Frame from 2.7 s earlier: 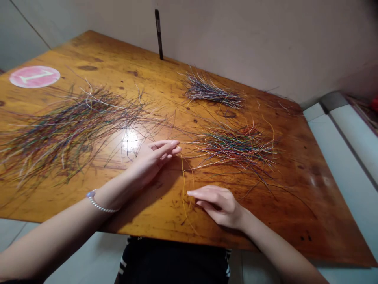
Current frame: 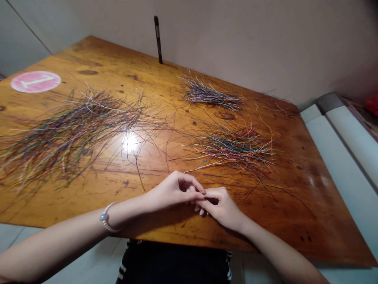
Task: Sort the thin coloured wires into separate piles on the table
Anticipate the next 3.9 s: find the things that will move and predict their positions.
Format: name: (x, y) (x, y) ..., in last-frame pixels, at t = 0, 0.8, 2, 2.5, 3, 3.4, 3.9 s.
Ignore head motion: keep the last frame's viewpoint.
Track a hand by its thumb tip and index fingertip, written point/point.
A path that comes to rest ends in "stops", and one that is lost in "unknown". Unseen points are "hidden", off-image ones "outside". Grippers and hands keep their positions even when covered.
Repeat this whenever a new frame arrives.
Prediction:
yellow wire: (198, 202) (184, 219) (192, 201) (168, 207) (172, 208) (171, 206) (192, 196)
left hand: (205, 197)/(204, 197) (204, 193)/(199, 196) (202, 197)/(204, 200) (202, 190)/(202, 192) (201, 195)/(203, 192) (202, 193)/(200, 196) (202, 192)/(198, 195)
right hand: (194, 201)/(193, 210) (199, 197)/(199, 191) (209, 194)/(205, 195) (207, 189)/(208, 192) (206, 189)/(208, 193) (208, 192)/(205, 193) (200, 199)/(202, 195)

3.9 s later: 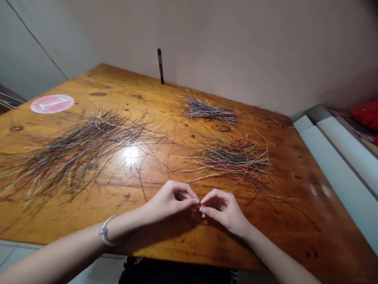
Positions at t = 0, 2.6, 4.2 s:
left hand: (201, 204)/(197, 208) (119, 142)/(126, 145) (167, 156)/(164, 150)
right hand: (199, 211)/(201, 207) (216, 189)/(216, 180) (215, 192)/(208, 173)

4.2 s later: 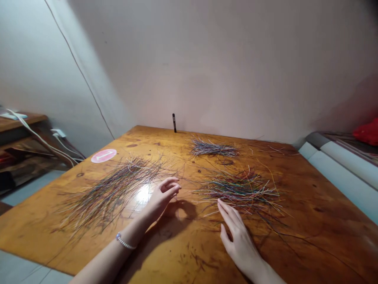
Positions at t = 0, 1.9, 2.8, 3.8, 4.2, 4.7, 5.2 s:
orange-red wire: hidden hidden (205, 226) (205, 223) (210, 231) (221, 229) (224, 234)
left hand: (180, 188)/(178, 183) (128, 164)/(128, 165) (211, 222)/(212, 223) (208, 225)/(210, 223) (211, 238)/(215, 237) (223, 221)/(223, 231) (235, 239)/(232, 233)

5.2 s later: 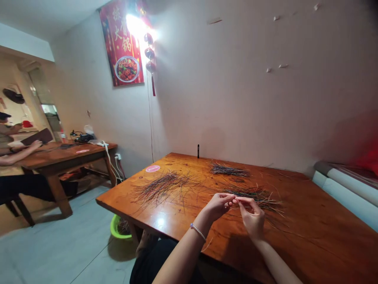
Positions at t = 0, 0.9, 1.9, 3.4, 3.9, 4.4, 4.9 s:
orange-red wire: (232, 203) (232, 152) (206, 175) hidden hidden hidden hidden
left hand: (236, 197)/(236, 202) (233, 151)/(231, 155) (222, 164)/(222, 167) unknown
right hand: (238, 202)/(237, 200) (236, 151)/(237, 152) (227, 160)/(228, 159) (219, 196)/(215, 191) (220, 191)/(216, 191) (216, 170)/(214, 172) (219, 160)/(218, 160)

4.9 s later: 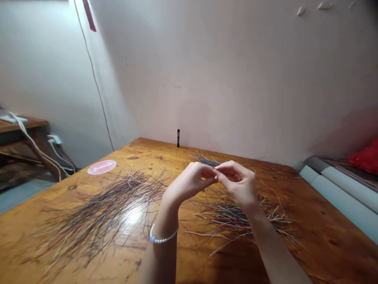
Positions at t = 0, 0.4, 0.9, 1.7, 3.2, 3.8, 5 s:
white wire: hidden hidden (221, 170) (226, 155) (223, 157) (228, 161) (235, 166)
left hand: (218, 181)/(220, 183) (219, 175)/(222, 180) (217, 170)/(220, 178) (234, 170)/(245, 166) (229, 167)/(240, 168) (230, 165)/(239, 167) (233, 165)/(241, 172)
right hand: (215, 173)/(215, 172) (221, 171)/(221, 170) (227, 170)/(227, 171) (239, 171)/(239, 172) (235, 168)/(231, 161) (236, 166)/(232, 163) (243, 167)/(239, 169)

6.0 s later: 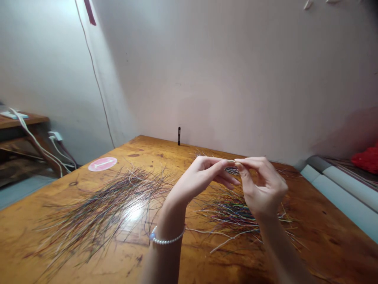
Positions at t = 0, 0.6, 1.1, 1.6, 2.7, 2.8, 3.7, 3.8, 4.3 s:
white wire: (232, 161) (217, 142) (205, 166) (170, 224) (171, 236) (171, 240) (161, 208) (164, 214) (168, 209)
left hand: (233, 163)/(243, 168) (233, 162)/(241, 157) (223, 170)/(230, 170) (205, 188)/(214, 191) (195, 183)/(200, 184) (189, 183)/(194, 182) (149, 183)/(156, 173) (150, 180)/(155, 170) (157, 172)/(156, 172)
right hand: (240, 165)/(236, 164) (239, 165)/(236, 162) (230, 167)/(226, 167) (214, 182)/(210, 188) (214, 177)/(213, 183) (209, 178)/(208, 183) (204, 214)/(200, 208) (204, 210)/(201, 210) (199, 194)/(198, 197)

